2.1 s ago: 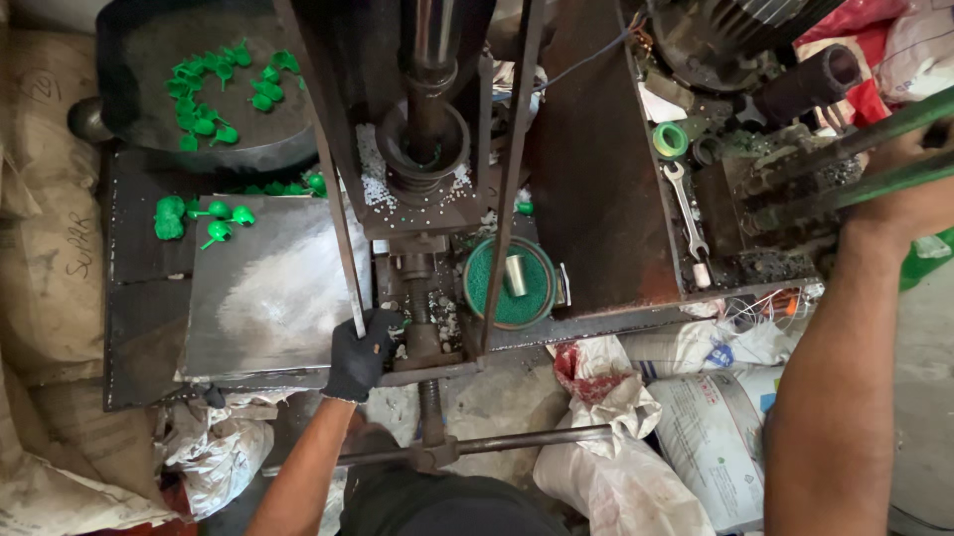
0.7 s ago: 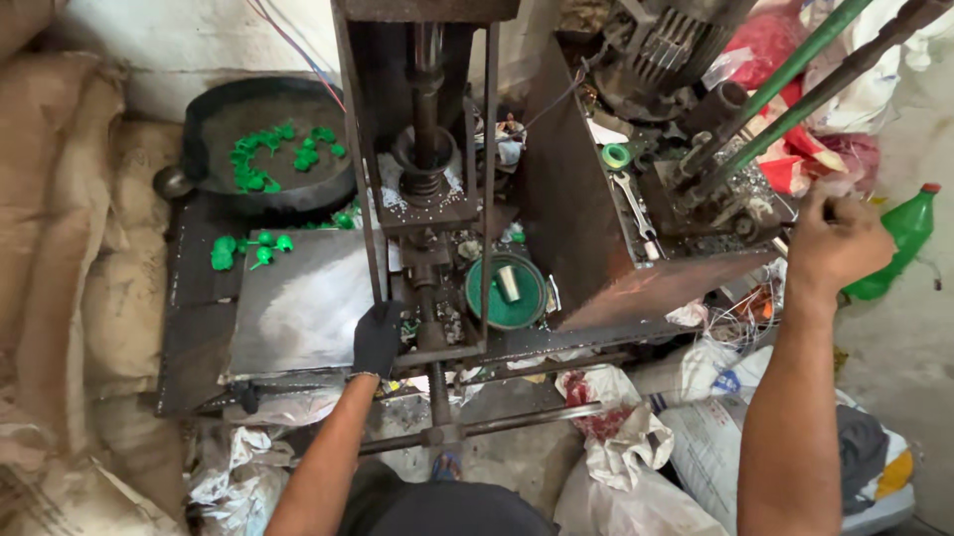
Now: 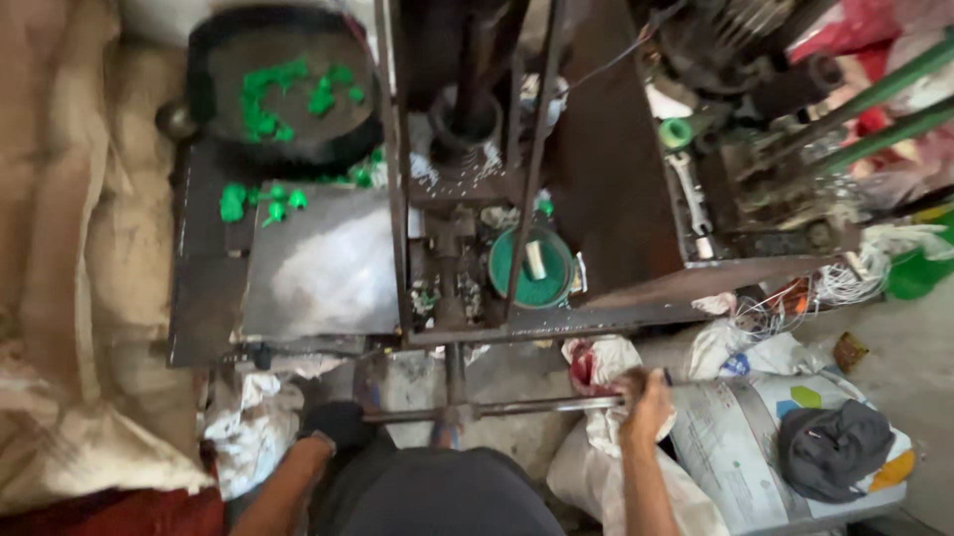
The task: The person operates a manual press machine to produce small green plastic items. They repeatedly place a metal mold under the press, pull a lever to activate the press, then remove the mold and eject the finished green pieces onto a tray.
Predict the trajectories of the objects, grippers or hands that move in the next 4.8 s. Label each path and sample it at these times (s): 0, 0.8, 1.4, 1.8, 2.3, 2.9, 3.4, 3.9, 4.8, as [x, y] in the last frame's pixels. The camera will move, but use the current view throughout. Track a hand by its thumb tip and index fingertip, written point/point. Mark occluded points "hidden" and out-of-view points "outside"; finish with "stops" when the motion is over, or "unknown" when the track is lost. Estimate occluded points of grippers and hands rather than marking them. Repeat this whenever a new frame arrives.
steel mold half with pins: hidden hidden hidden hidden hidden [318, 253] [277, 251] [299, 260] [282, 264]
steel mold cavity block: hidden hidden hidden hidden hidden [345, 249] [304, 263] [321, 269] [302, 278]
left hand: [374, 434]/[359, 426] [406, 402]/[399, 404] [341, 320]/[351, 314] [369, 294]/[374, 299] [435, 242]/[432, 218] [334, 285]/[310, 243] [254, 274]/[254, 269] [312, 261]/[312, 265] [290, 274]/[263, 229]
right hand: [663, 369]/[639, 372] [568, 412]/[548, 439] [329, 417]/[341, 411] [458, 261]/[454, 278] [484, 240]/[479, 244] [449, 268]/[453, 264] [290, 293]/[303, 224] [292, 288]/[318, 224] [279, 307]/[320, 259]

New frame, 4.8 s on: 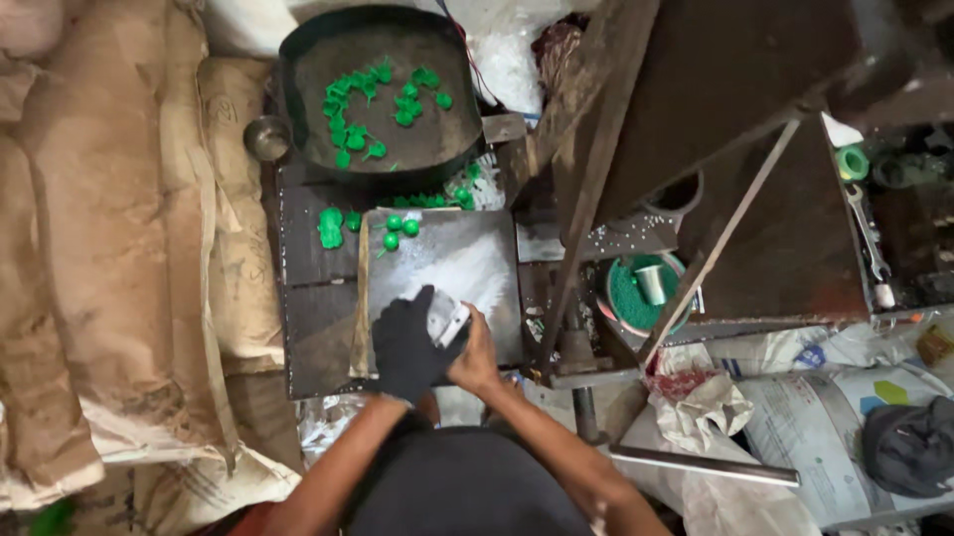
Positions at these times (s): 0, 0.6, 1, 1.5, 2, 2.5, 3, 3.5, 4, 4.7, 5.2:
steel mold half with pins: [438, 316] [442, 325] [442, 324] [416, 316] [420, 320] [420, 320] [417, 322] [420, 319] [411, 321] stops
steel mold cavity block: [455, 326] [458, 335] [458, 335] [440, 335] [470, 346] [483, 294] stops
green molded plastic piece: hidden hidden hidden hidden [437, 332] [436, 338] [436, 337] [465, 356] [426, 259] [398, 245] [405, 240]
left hand: [461, 334]/[428, 288] [457, 342]/[432, 298] [460, 339]/[428, 294] [428, 293]/[404, 288] [421, 278]/[402, 292] [422, 280]/[403, 291] [421, 280]/[403, 292] [422, 281]/[405, 294] [409, 287]/[399, 296] stops
right hand: [428, 353]/[464, 302] [431, 360]/[463, 308] [429, 360]/[471, 306] [428, 366]/[458, 296] [466, 382]/[478, 314] [475, 334]/[488, 319] [432, 348]/[441, 329] [459, 364]/[469, 346] [426, 270]/[427, 247] [384, 258]/[383, 213] [402, 253]/[397, 229]

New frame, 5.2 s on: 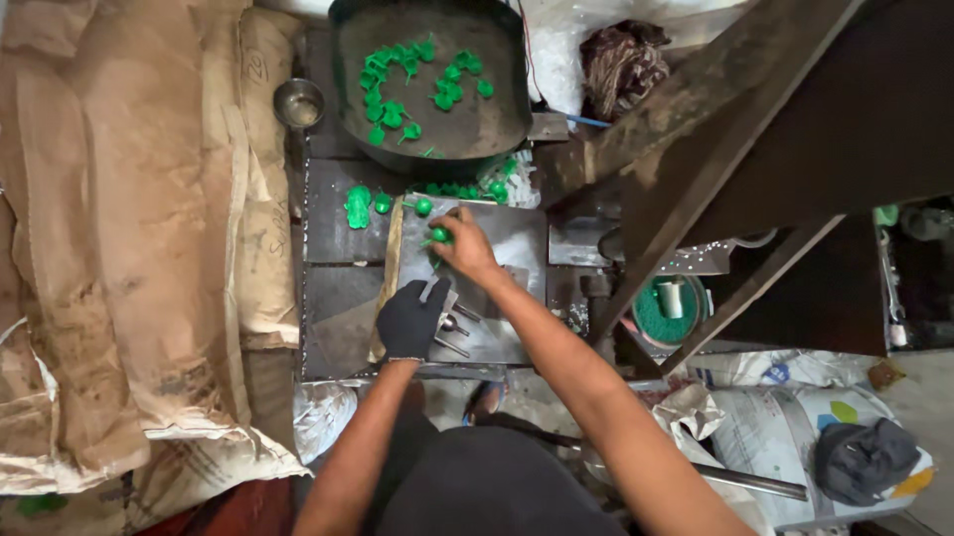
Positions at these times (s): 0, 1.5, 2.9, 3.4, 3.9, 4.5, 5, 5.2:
steel mold half with pins: [444, 316] [448, 306] [455, 299] [457, 305] [491, 305] [521, 280] [571, 254] [574, 244]
steel mold cavity block: [513, 281] [513, 281] [513, 281] [501, 312] [503, 320] [532, 300] [590, 252] [593, 247]
green molded plastic piece: [440, 234] outside hidden hidden hidden hidden hidden hidden
green molded plastic piece: [435, 235] outside hidden hidden hidden hidden hidden hidden
green molded plastic piece: [422, 207] outside hidden hidden hidden hidden hidden hidden
left hand: [445, 282]/[427, 287] [470, 260]/[443, 272] [453, 269]/[437, 277] [444, 278]/[437, 266] [493, 284]/[491, 271] [541, 325]/[494, 275] [576, 287]/[558, 228] [567, 282]/[557, 225]
right hand: [434, 247]/[433, 221] outside [565, 404]/[572, 348] [505, 346]/[517, 280] [479, 351]/[541, 294] [642, 341]/[647, 334] stops

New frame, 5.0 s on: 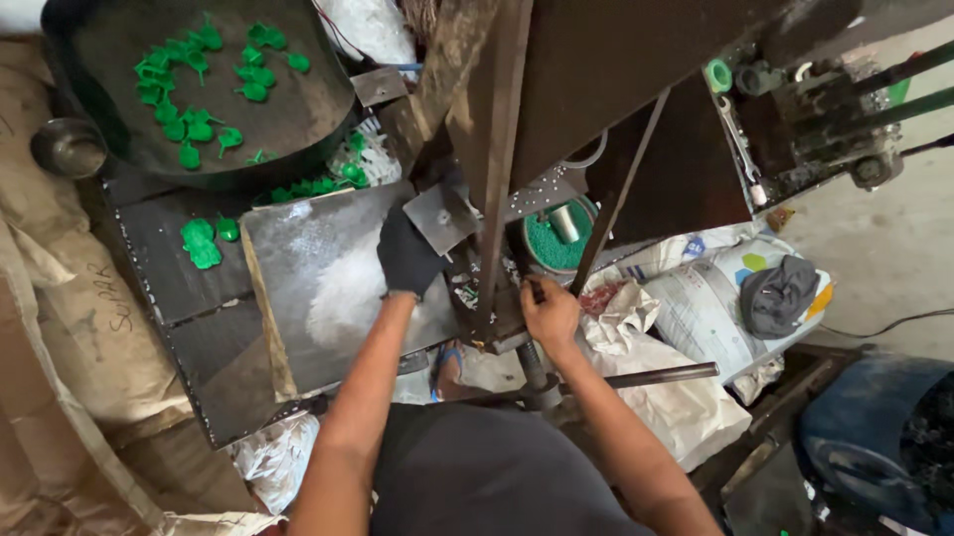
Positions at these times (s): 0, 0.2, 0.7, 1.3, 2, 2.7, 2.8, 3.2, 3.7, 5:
steel screw with T-bar handle: [541, 393] [541, 393] [541, 393] [541, 393] [551, 396] [512, 383] [514, 392] [535, 394] stops
steel mold half with pins: [431, 222] [433, 209] [436, 197] hidden hidden hidden hidden hidden hidden hidden
left hand: [450, 252]/[405, 201] [440, 250]/[410, 195] [478, 225]/[452, 196] [347, 321]/[287, 315] [361, 392]/[363, 386] [458, 425]/[439, 394] [459, 434]/[448, 414] [460, 442]/[435, 443] [454, 401]/[445, 388] [478, 279]/[487, 286]
right hand: [526, 282]/[531, 274] [525, 283]/[529, 276] [528, 282]/[532, 273] [538, 284]/[542, 276] [601, 385]/[606, 368] [531, 357]/[514, 360] [611, 343]/[593, 339] [665, 298]/[669, 318] [640, 298]/[645, 308] [909, 37]/[914, 48]

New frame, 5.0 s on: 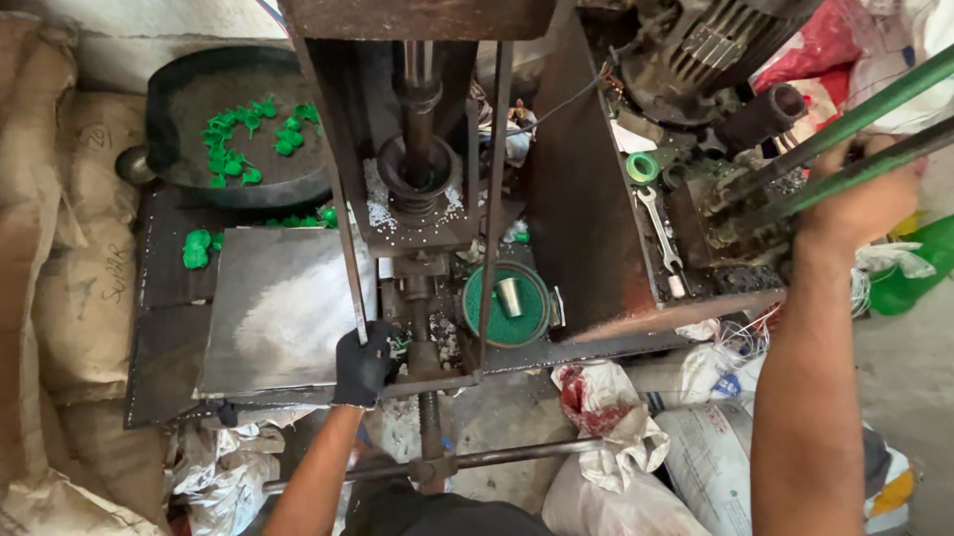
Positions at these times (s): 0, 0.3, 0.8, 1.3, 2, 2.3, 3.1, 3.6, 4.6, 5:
black-handled control lever: hidden hidden hidden hidden hidden hidden [884, 280] [863, 278] [897, 248] [897, 248]
left hand: [383, 323]/[396, 334] [386, 324]/[399, 332] [386, 324]/[399, 334] [388, 325]/[400, 334] [388, 324]/[399, 330] [386, 324]/[396, 334] [387, 329]/[391, 338] [390, 332]/[399, 341] [394, 339]/[403, 339] [400, 335]/[409, 336]
right hand: [843, 152]/[853, 163] [847, 152]/[853, 154] [851, 142]/[860, 147] [856, 145]/[856, 149] [856, 144]/[864, 135] [808, 171]/[836, 179] [875, 265]/[885, 274] [898, 253]/[900, 260] [521, 290]/[509, 272] [526, 311]/[508, 294]

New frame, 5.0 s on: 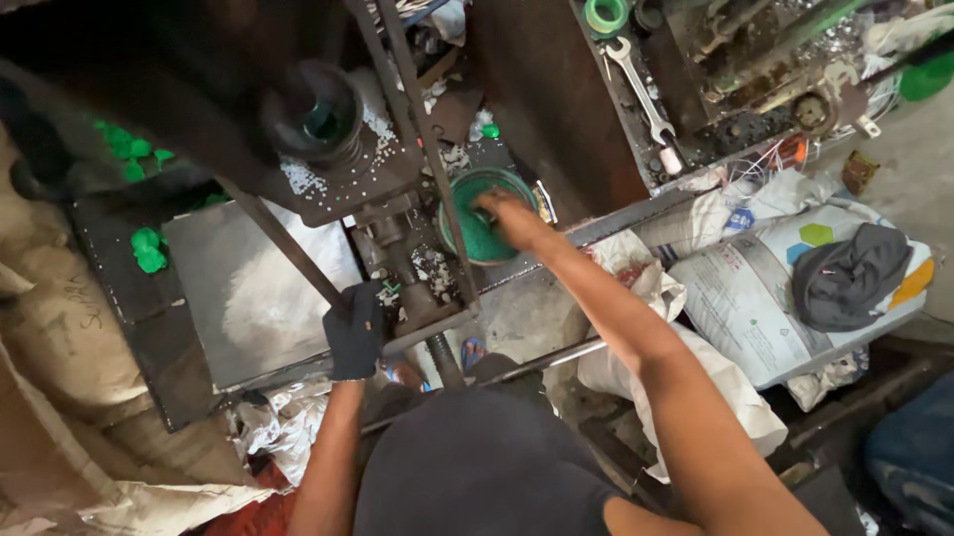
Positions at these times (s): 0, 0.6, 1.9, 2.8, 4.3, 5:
steel screw with T-bar handle: [465, 387] [465, 387] [465, 387] [465, 387] [472, 396] [447, 410]
small steel cup: [486, 214] [512, 216] [330, 92] [473, 220] stops
left hand: [366, 291]/[378, 288] [369, 295]/[379, 292] [375, 295]/[383, 290] [350, 348]/[343, 330] [349, 361]/[362, 355] [342, 288]/[339, 269]
right hand: [500, 223]/[476, 209] [506, 245]/[519, 199] [377, 114]/[313, 53] [565, 266]/[570, 255] [287, 462]/[297, 443] [412, 232]/[417, 227]

